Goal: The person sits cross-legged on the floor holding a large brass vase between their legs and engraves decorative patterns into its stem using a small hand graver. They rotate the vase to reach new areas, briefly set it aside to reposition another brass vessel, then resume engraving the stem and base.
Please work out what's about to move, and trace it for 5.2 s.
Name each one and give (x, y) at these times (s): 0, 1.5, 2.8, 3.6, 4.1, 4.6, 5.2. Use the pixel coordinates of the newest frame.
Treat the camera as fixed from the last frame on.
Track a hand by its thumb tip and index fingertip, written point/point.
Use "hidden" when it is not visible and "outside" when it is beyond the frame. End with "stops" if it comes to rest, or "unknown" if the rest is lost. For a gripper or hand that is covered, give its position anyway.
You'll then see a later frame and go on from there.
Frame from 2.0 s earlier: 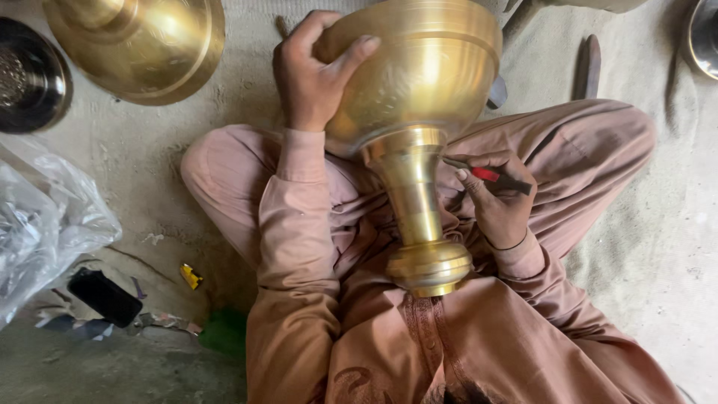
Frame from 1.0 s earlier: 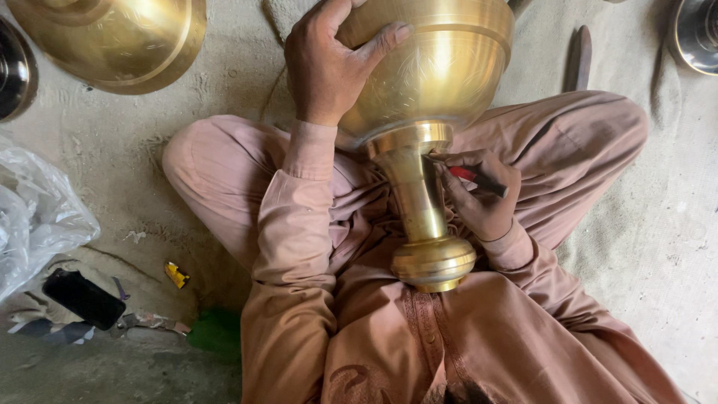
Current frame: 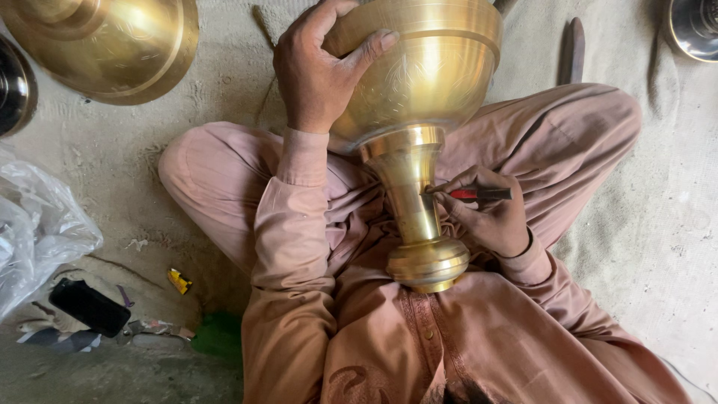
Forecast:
red-handled hand graver: (468, 194) (486, 229) (451, 187) (527, 151) (454, 181) (457, 172) (465, 177)
left hand: (394, 38)/(362, 13) (388, 32)/outside (358, 43)/(334, 9) (349, 42)/(330, 15) (355, 43)/(335, 13) (358, 44)/(333, 8) (360, 51)/(339, 16)
right hand: (442, 197)/(449, 195) (470, 230)/(476, 228) (436, 180)/(441, 174) (506, 138)/(522, 137) (440, 176)/(439, 163) (441, 169)/(444, 156) (442, 181)/(452, 177)

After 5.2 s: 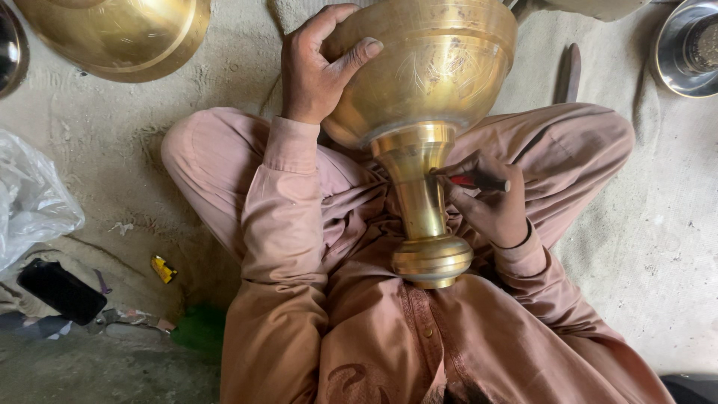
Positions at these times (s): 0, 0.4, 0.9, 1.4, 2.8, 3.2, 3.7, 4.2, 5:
large brass vase: (415, 103) (416, 102) (416, 102) (423, 96) (405, 100) stops
red-handled hand graver: (469, 181) (472, 203) (476, 231) (482, 230) (456, 182) (453, 176) (505, 169) (461, 177) (458, 172)
left hand: (382, 47)/(363, 12) (380, 47)/(362, 16) (378, 49)/(362, 18) (342, 67)/(323, 54) (377, 39)/outside (380, 39)/outside (353, 40)/(339, 19) (364, 40)/(347, 13) (381, 37)/outside
right hand: (446, 183)/(456, 180) (448, 205)/(458, 202) (451, 238)/(453, 230) (459, 231)/(469, 228) (438, 175)/(442, 167) (436, 169)/(442, 159) (481, 159)/(495, 157) (439, 170)/(446, 161) (437, 165)/(446, 159)

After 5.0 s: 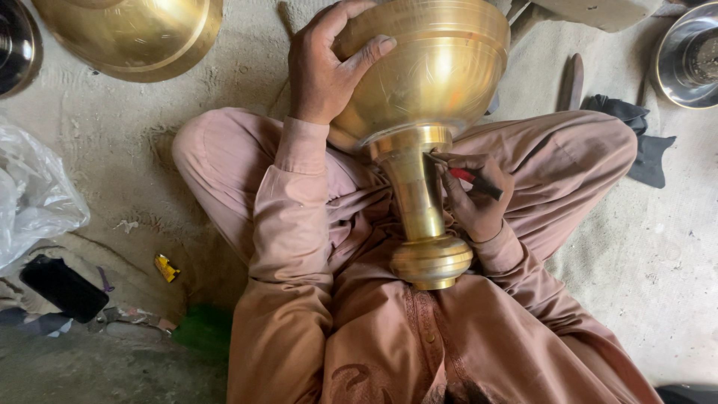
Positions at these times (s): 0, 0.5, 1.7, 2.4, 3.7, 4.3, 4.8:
large brass vase: (411, 105) (414, 107) (415, 110) (427, 106) stops
red-handled hand graver: (464, 175) (466, 175) (473, 220) (475, 256) (496, 208) (474, 180) (476, 178)
left hand: (393, 41)/(375, 5) (393, 44)/(373, 7) (393, 49)/(372, 12) (333, 97)/(323, 88) (382, 55)/(367, 35) (387, 58)/(370, 36) (388, 61)/(372, 37)
right hand: (443, 168)/(453, 162) (442, 173)/(451, 167) (449, 228)/(453, 220) (447, 251)/(457, 247) (471, 204)/(479, 202) (456, 169)/(464, 166) (455, 169)/(467, 166)

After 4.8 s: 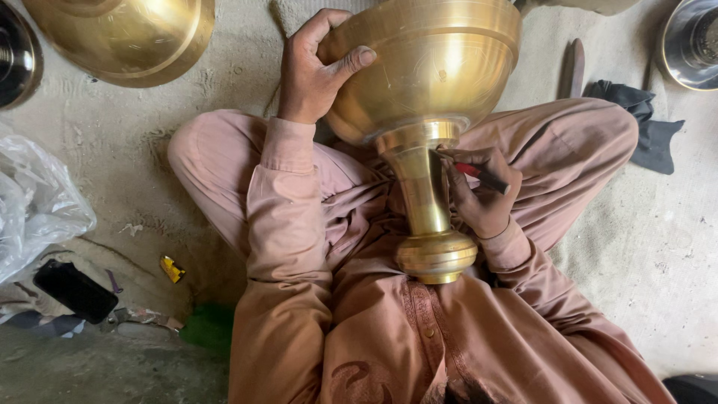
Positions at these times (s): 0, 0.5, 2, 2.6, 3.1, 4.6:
large brass vase: (420, 101) (420, 102) (420, 106) (417, 100) (424, 97) (391, 100)
red-handled hand graver: (471, 172) (473, 174) (477, 212) (482, 235) (504, 216) (463, 233)
left hand: (374, 56)/(359, 33) (376, 61)/(360, 35) (375, 64)/(362, 40) (323, 92)/(315, 86) (353, 73)/(350, 22) (296, 66)/(287, 61)
right hand: (449, 164)/(461, 160) (448, 172)/(459, 168) (455, 215)/(459, 210) (458, 233)/(465, 231) (490, 213)/(492, 211) (441, 241)/(446, 236)

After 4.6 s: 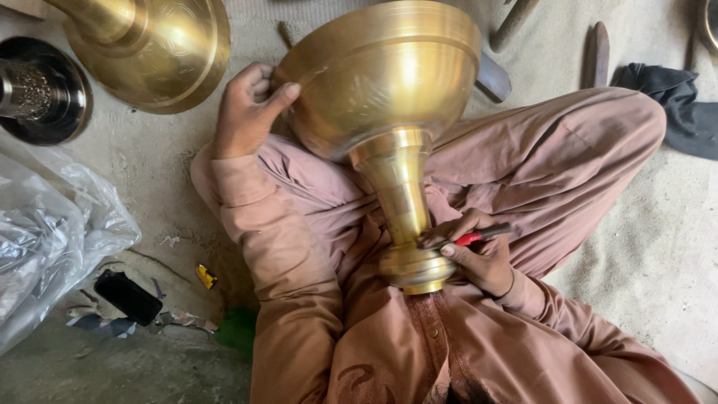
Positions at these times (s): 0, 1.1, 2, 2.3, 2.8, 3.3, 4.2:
large brass vase: (388, 110) (422, 108) (425, 107) (417, 110) (412, 92) (390, 107) (378, 114)
red-handled hand graver: (470, 238) (513, 220) (521, 213) (520, 211) (513, 202) (481, 213) hidden
left hand: (295, 86)/(289, 81) (341, 99)/(334, 68) (358, 92)/(326, 51) (344, 117)/(332, 62) (323, 100)/(319, 88) (316, 90)/(299, 46) (295, 50)/(288, 68)
right hand: (447, 247)/(452, 241) (497, 221)/(501, 223) (513, 209)/(510, 211) (513, 211)/(508, 213) (502, 199)/(494, 204) (461, 216)/(465, 216) (528, 127)/(528, 132)

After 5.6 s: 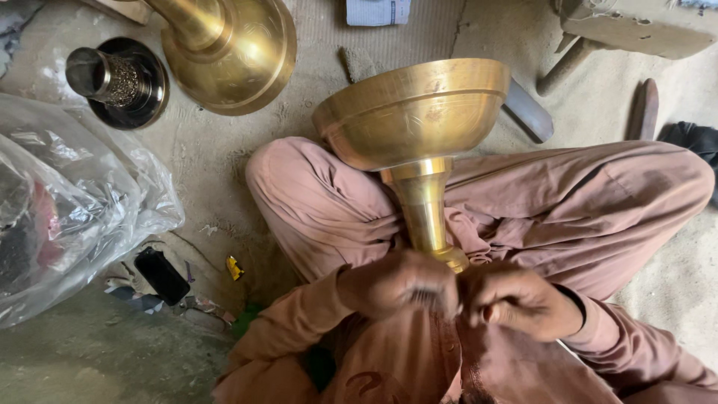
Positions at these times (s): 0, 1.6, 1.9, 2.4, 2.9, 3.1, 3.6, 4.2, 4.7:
metal dividers: hidden (352, 210) (342, 196) (320, 111) (344, 119) (313, 162) (256, 198) stops
brass vase with engraved stem: (215, 36) (215, 36) (215, 36) (215, 36) (194, 43) (189, 73) (211, 121) (237, 118) (237, 119)
left hand: (455, 312)/(451, 316) (363, 204)/(345, 206) (342, 198)/(341, 163) unknown
right hand: (488, 311)/(477, 319) (343, 233)/(334, 195) (334, 219)/(329, 176) (331, 140)/(312, 95) (348, 146)/(336, 95) (318, 180)/(314, 160) (263, 215)/(248, 187) (262, 215)/(242, 180) (262, 214)/(243, 179)

